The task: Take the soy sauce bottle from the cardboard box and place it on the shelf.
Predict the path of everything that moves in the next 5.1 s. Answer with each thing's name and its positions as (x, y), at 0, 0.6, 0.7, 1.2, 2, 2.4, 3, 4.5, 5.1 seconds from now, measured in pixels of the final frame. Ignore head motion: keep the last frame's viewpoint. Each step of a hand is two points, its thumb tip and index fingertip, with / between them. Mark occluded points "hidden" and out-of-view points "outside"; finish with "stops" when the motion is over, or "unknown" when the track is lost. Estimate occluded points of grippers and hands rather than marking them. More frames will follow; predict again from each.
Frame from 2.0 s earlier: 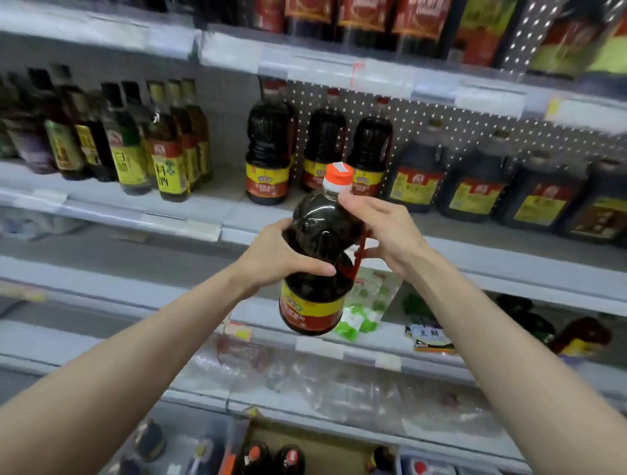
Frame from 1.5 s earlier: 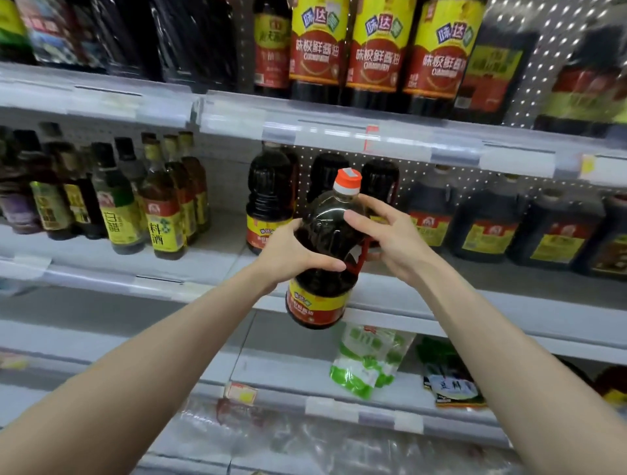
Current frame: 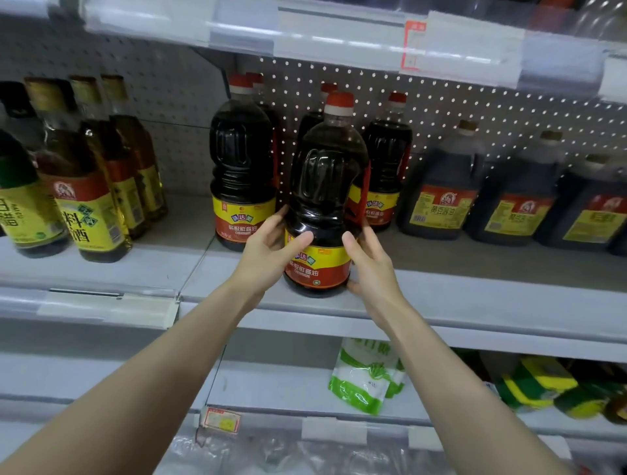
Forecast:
large red-capped soy sauce bottle: (326, 201) (327, 189) (327, 187) (324, 182) (323, 181) (323, 179) (324, 177) (307, 199) (307, 199)
left hand: (309, 235)/(295, 207) (319, 218)/(291, 195) (321, 216)/(292, 193) (315, 225)/(291, 199) (310, 242)/(294, 222) (306, 237)/(295, 219) (301, 228)/(294, 214) (293, 445)/(282, 421) outside
right hand: (344, 231)/(358, 214) (345, 217)/(351, 202) (345, 215)/(350, 200) (342, 215)/(348, 211) (338, 230)/(343, 225) (341, 231)/(351, 220) (339, 232)/(347, 220) (332, 433)/(333, 421) outside

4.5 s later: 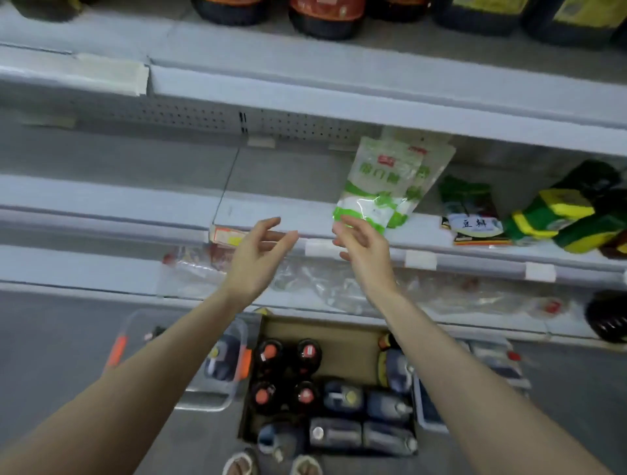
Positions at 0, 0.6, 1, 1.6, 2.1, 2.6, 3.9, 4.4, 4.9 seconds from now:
large red-capped soy sauce bottle: (305, 395) (305, 395) (305, 395) (303, 393) (304, 389) (327, 368) outside outside outside
left hand: (293, 231)/(283, 216) (271, 371)/(269, 365) (283, 392)/(275, 391) (287, 390)/(283, 385) (283, 384)/(280, 380) (308, 357)/(300, 344) outside outside outside
right hand: (333, 224)/(335, 218) (305, 366)/(309, 364) (295, 387)/(305, 388) (299, 386)/(310, 393) (308, 372)/(315, 382) (330, 340)/(336, 347) outside outside outside

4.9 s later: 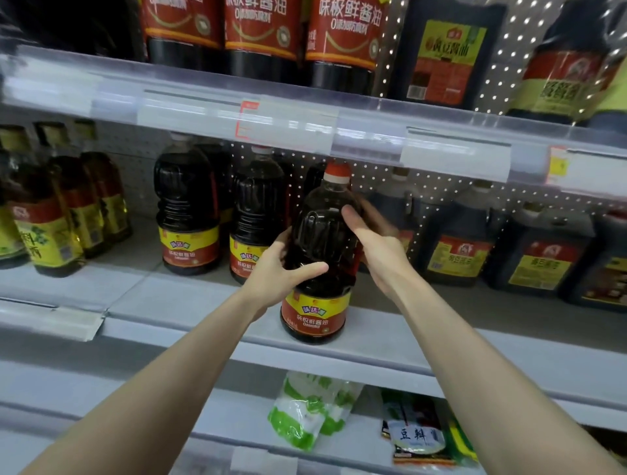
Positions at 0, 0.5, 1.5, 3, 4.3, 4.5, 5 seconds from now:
large red-capped soy sauce bottle: (323, 257) (323, 253) (325, 233) (325, 224) stops
left hand: (326, 265)/(303, 226) (303, 287)/(292, 252) (313, 260)/(294, 233) (312, 247)/(296, 224) (290, 338)/(282, 320) (267, 413)/(262, 391) outside
right hand: (340, 205)/(345, 188) (333, 279)/(348, 258) (339, 254)/(352, 243) (339, 244)/(351, 236) (320, 324)/(324, 319) (306, 385)/(303, 382) outside

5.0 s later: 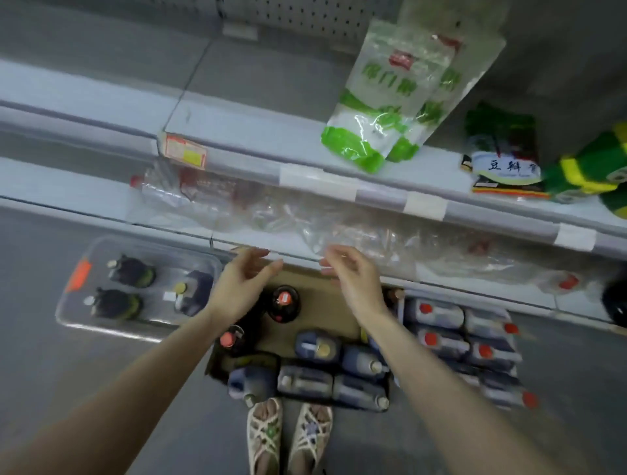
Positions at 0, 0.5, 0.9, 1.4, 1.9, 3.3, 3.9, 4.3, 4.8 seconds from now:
left hand: (284, 259)/(272, 254) (261, 311)/(256, 311) (260, 306)/(255, 304) stops
right hand: (324, 250)/(323, 250) (289, 310)/(292, 312) (277, 299)/(290, 304) (276, 294)/(291, 299) (279, 291)/(288, 288) unknown

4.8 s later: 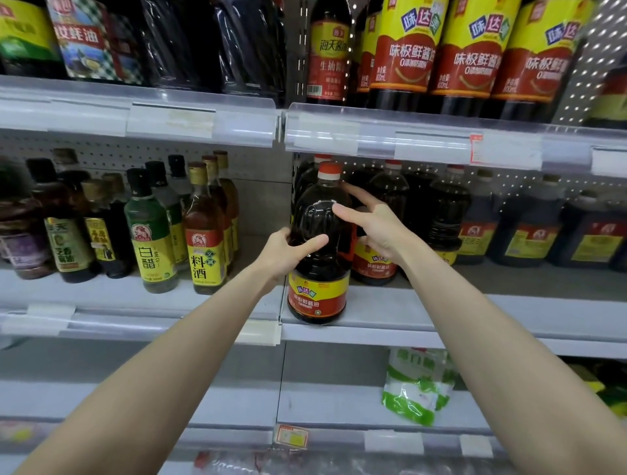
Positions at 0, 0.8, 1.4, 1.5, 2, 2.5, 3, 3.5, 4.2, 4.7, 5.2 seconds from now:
large red-capped soy sauce bottle: (321, 247) (319, 242) (319, 240) (319, 240) (320, 238) (319, 239) (314, 236) (298, 237) stops
left hand: (325, 236)/(313, 230) (310, 262)/(293, 246) (307, 265)/(297, 255) (308, 268)/(300, 257) (313, 267)/(297, 258) (313, 267)/(298, 259) (316, 278)/(299, 274) (341, 391)/(316, 382) outside outside outside
right hand: (332, 209)/(336, 183) (343, 260)/(352, 248) (335, 264)/(347, 253) (335, 264)/(346, 252) (342, 263)/(346, 252) (342, 263)/(346, 253) (349, 275)/(355, 269) (374, 378)/(369, 374) outside outside outside

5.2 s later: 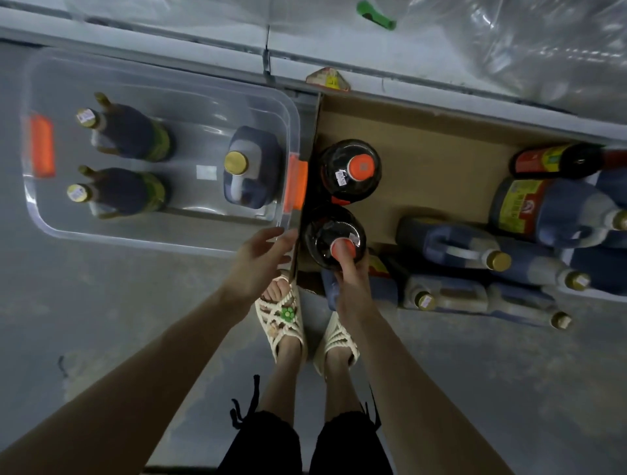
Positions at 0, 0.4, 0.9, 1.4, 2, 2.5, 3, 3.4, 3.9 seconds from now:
large red-capped soy sauce bottle: (334, 238) (341, 230) (433, 281) hidden hidden hidden hidden hidden hidden
left hand: (293, 229)/(292, 227) (287, 236)/(285, 232) (361, 258)/(333, 229) unknown
right hand: (328, 240)/(348, 236) (348, 212)/(353, 215) (467, 214)/(470, 210) unknown

